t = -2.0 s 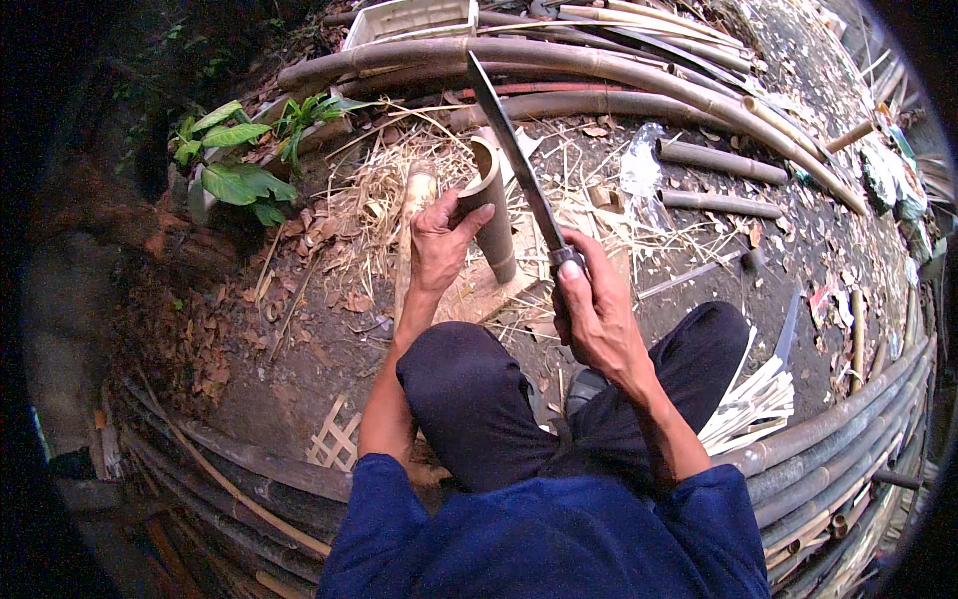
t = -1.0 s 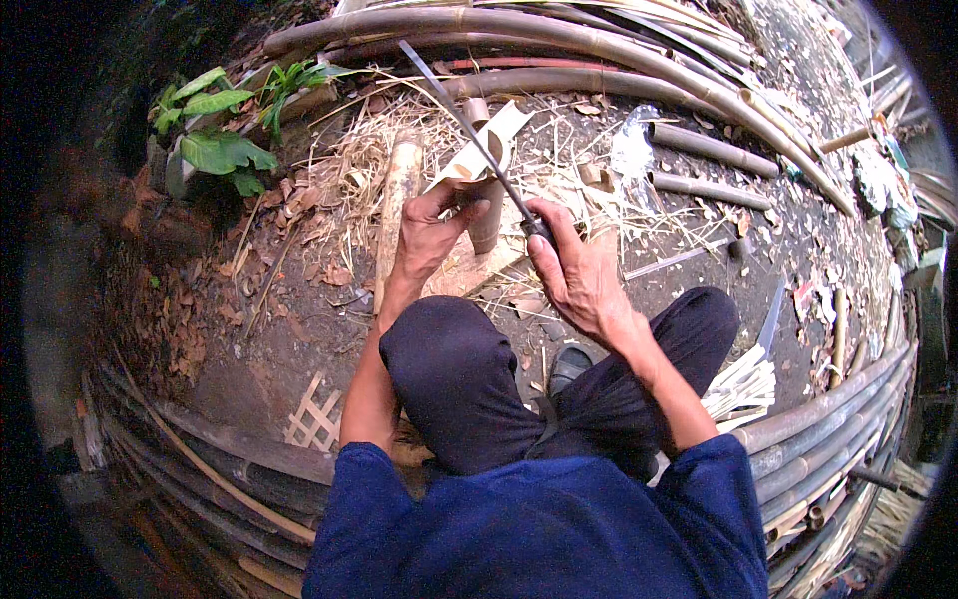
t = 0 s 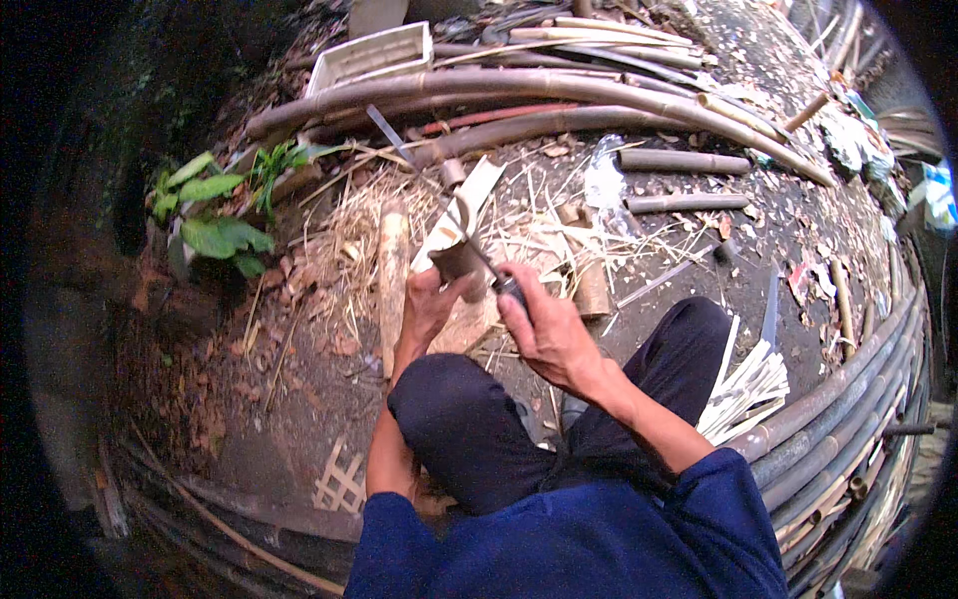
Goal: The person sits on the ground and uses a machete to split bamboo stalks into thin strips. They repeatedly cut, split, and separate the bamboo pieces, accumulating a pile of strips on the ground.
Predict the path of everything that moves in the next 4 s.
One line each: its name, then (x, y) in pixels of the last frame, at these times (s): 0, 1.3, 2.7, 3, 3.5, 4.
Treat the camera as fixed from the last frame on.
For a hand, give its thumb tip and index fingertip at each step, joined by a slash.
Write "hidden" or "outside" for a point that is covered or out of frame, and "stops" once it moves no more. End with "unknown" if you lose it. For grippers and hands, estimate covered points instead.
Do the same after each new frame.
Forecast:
machete with black handle: (457, 222) (509, 177) (480, 238) (472, 241) (454, 219) (478, 210)
split bamboo section: (457, 258) (496, 227) (464, 270) (469, 278) (457, 259) (479, 246)
left hand: (469, 278)/(466, 268) (488, 232)/(488, 214) (470, 273)/(464, 261) (477, 277)/(472, 265) (466, 252)/(458, 238) (463, 202)/(455, 206)
right hand: (506, 301)/(507, 270) (545, 237)/(551, 216) (522, 291)/(512, 270) (519, 287)/(509, 276) (498, 289)/(498, 257) (501, 267)/(508, 260)

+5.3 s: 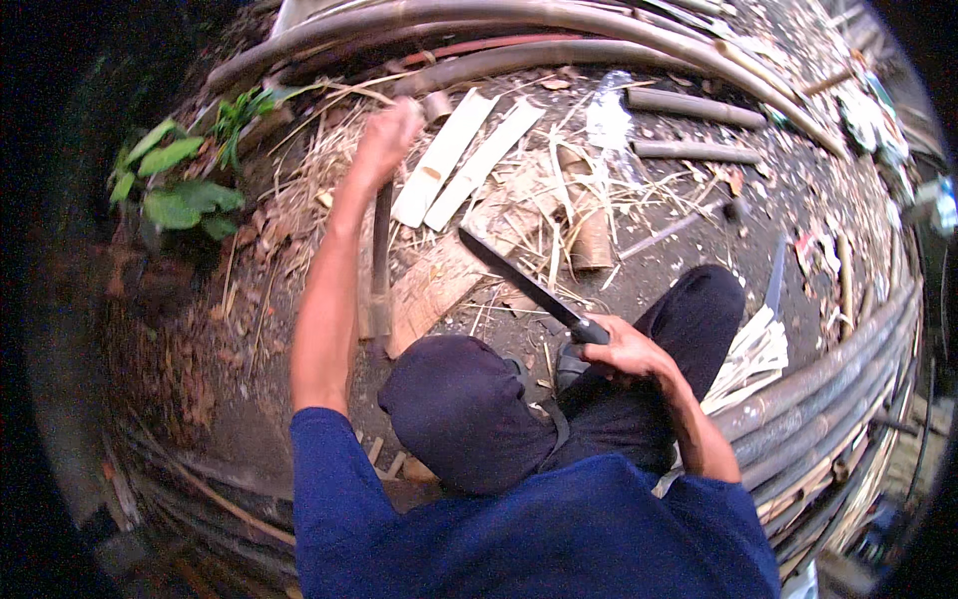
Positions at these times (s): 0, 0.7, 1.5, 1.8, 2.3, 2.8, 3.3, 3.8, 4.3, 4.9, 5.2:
machete with black handle: (546, 299) (562, 241) (554, 234) (513, 178) (486, 171) (506, 168) (476, 153) (492, 147) (531, 197) (494, 166) (479, 181)
split bamboo section: (382, 247) (349, 280) stops
split bamboo slat: (484, 162) (458, 148) (405, 196) (447, 201) (478, 220) (478, 205) (463, 211) (476, 193) (428, 195) (461, 205) (472, 223)
left hand: (418, 117)/(412, 112) (422, 199)/(421, 188) (410, 194)/(403, 184) (453, 202)/(439, 183) (496, 221)/(486, 201) (497, 213)/(489, 191) (483, 214)/(461, 172) (491, 187)/(486, 174) (424, 179)/(414, 178) (474, 209)/(466, 205) (488, 218)/(476, 217)
right hand: (583, 353)/(577, 340) (571, 303)/(574, 287) (571, 307)/(577, 294) (562, 270)/(557, 239) (543, 257)/(535, 233) (536, 255)/(546, 212) (525, 223)/(533, 220) (530, 221)/(532, 203) (547, 225)/(547, 202) (545, 246)/(532, 223) (540, 251)/(527, 233)

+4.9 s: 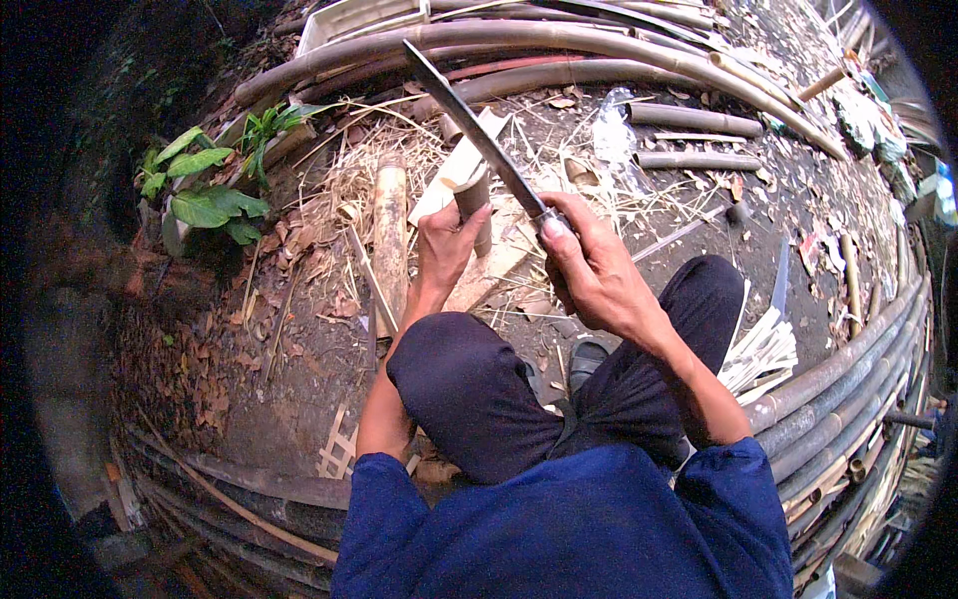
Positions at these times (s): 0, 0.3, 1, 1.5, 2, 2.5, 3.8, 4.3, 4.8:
machete with black handle: (504, 168) (492, 182) (478, 179) (483, 229) (495, 241) (515, 234) (561, 303) stops
split bamboo slat: (474, 207) (485, 222) (465, 226) (450, 222) (471, 190) (574, 181) (355, 276) stops
thin bamboo strip: (699, 138) (699, 138) (699, 138) (699, 138) (699, 138) (699, 138) (699, 138) (699, 138) (616, 138)
left hand: (487, 209)/(479, 207) (500, 217)/(488, 217) (412, 25)/outside (449, 111)/(437, 104) (466, 132)/(476, 129) (586, 192)/(578, 156) (373, 236)/(346, 232) (543, 265)/(517, 226) (556, 247)/(532, 211)
right hand: (550, 226)/(539, 212) (547, 231)/(535, 221) (523, 253)/(522, 223) (508, 257)/(506, 245) (512, 270)/(512, 262) (569, 277)/(570, 262) (617, 188)/(619, 185) (658, 162)/(660, 151) (708, 130)/(709, 130)

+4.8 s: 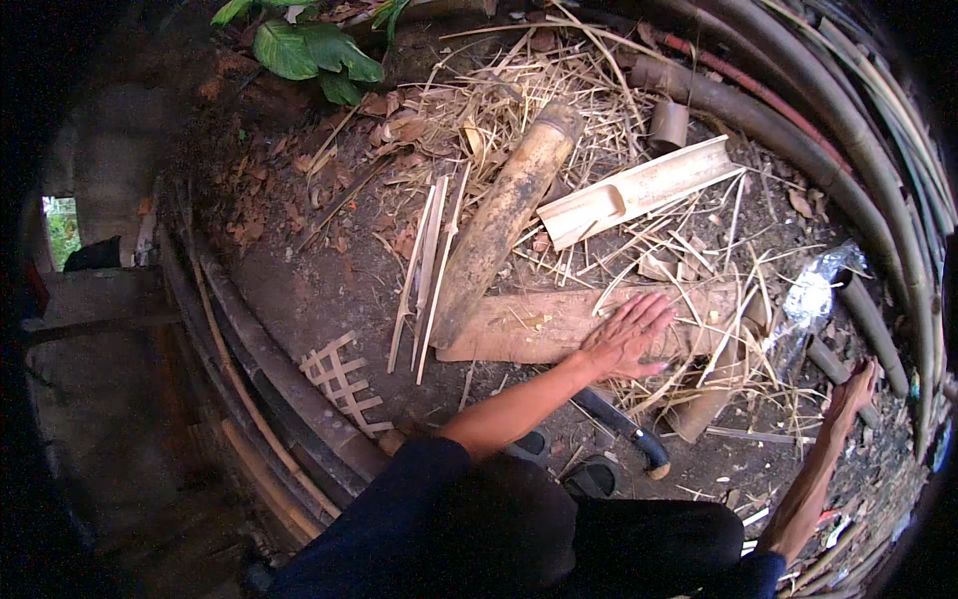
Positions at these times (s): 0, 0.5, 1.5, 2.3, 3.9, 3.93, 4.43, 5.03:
machete with black handle: (617, 422) (617, 422) (590, 421) (605, 410) (637, 436) (630, 449) (620, 410) (704, 453)
half-round bamboo section with node: (636, 192) (636, 192) (649, 172) (612, 371) (604, 358) (605, 358) (584, 352) (615, 382)
thin bamboo strip: (805, 323) (599, 254) hidden hidden hidden hidden hidden hidden
left hand: (662, 366)/(672, 308) (597, 273)/(608, 247) (573, 180)/(557, 162) (635, 367)/(633, 277) (652, 242)/(710, 243) (655, 236)/(710, 228) (646, 342)/(608, 159) (672, 380)/(658, 269)
right hand: (875, 364)/(875, 357) (561, 411)/(558, 380) (608, 441)/(617, 441) (566, 464)/(600, 454) (591, 494)/(613, 482) (591, 488)/(612, 475) (591, 477)/(603, 471) (633, 511)/(641, 503)

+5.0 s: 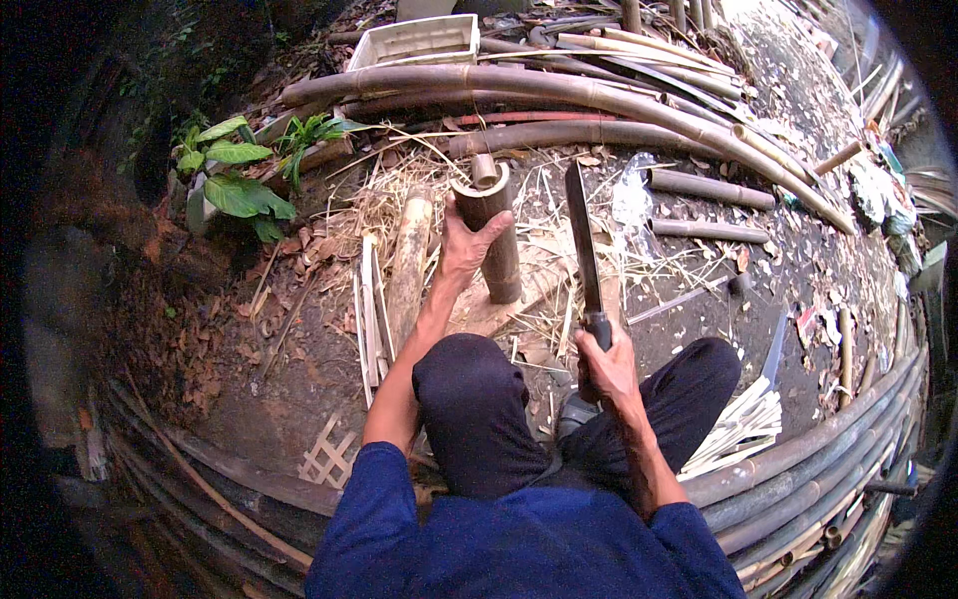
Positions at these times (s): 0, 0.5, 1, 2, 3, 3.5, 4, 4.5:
machete with black handle: (587, 270) (570, 224) (543, 214) (512, 214) (552, 159) (505, 219) (497, 191) (507, 237)
half-round bamboo section with node: (494, 237) (503, 235) (516, 253) (504, 240) (536, 230) (500, 245) (481, 220) (469, 192)
left hand: (511, 212)/(485, 189) (512, 227)/(502, 215) (524, 258)/(520, 245) (512, 253)/(510, 237) (566, 175)/(545, 173) (480, 91)/(466, 79) (449, 85)/(442, 87) (450, 144)/(455, 128)
right hand: (582, 334)/(587, 335) (569, 300)/(575, 295) (567, 277)/(559, 270) (539, 271)/(548, 248) (583, 219)/(589, 197) (551, 272)/(557, 255) (542, 250)/(540, 228) (530, 281)/(537, 265)

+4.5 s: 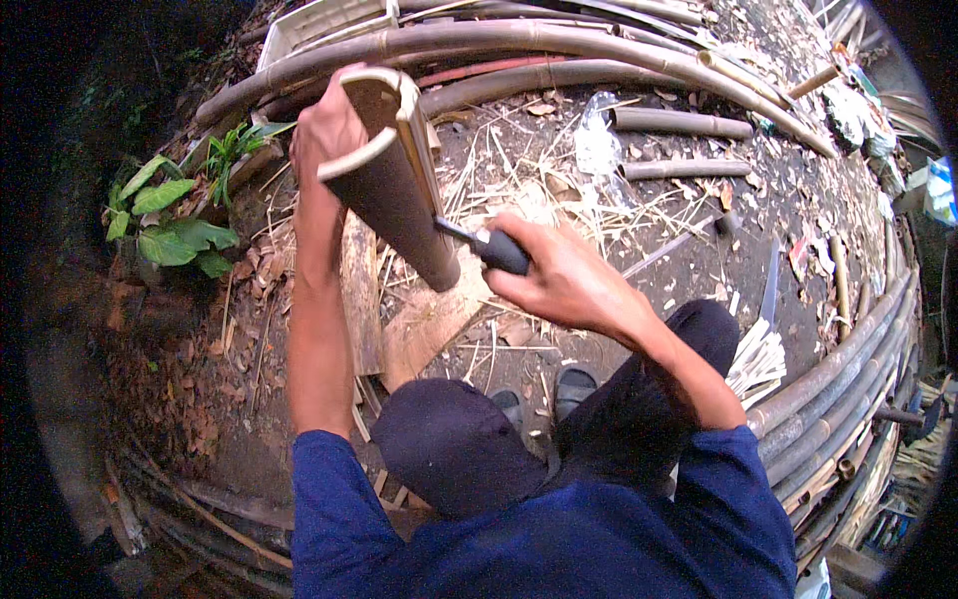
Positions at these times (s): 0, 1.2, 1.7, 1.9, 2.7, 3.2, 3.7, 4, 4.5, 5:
machete with black handle: (457, 234) (504, 263) (499, 230) (527, 292) (528, 209) (476, 238) (454, 235) (469, 221) (493, 193) (492, 183)
half-round bamboo section with node: (401, 187) (495, 202) (458, 216) (462, 232) (438, 246) (456, 260) (457, 259) (469, 266) (479, 229) (479, 238)
split bamboo slat: hidden hidden (488, 158) (561, 223) (640, 258) stops
left hand: (369, 132)/(373, 110) (502, 256)/(460, 194) (469, 159)/(466, 160) (462, 160)/(457, 165) (437, 228)/(436, 211) (471, 250)/(466, 233) (448, 260)/(442, 236) (342, 42)/(333, 9) (509, 148)/(476, 106) (503, 127)/(482, 110)
right hand: (493, 283)/(499, 258) (500, 288)/(508, 285) (524, 271)/(527, 258) (543, 307)/(546, 293) (554, 261)/(553, 248) (537, 293)/(522, 266) (512, 317)/(511, 283) (514, 309)/(516, 270) (526, 253)/(529, 235) (524, 234)/(529, 202)

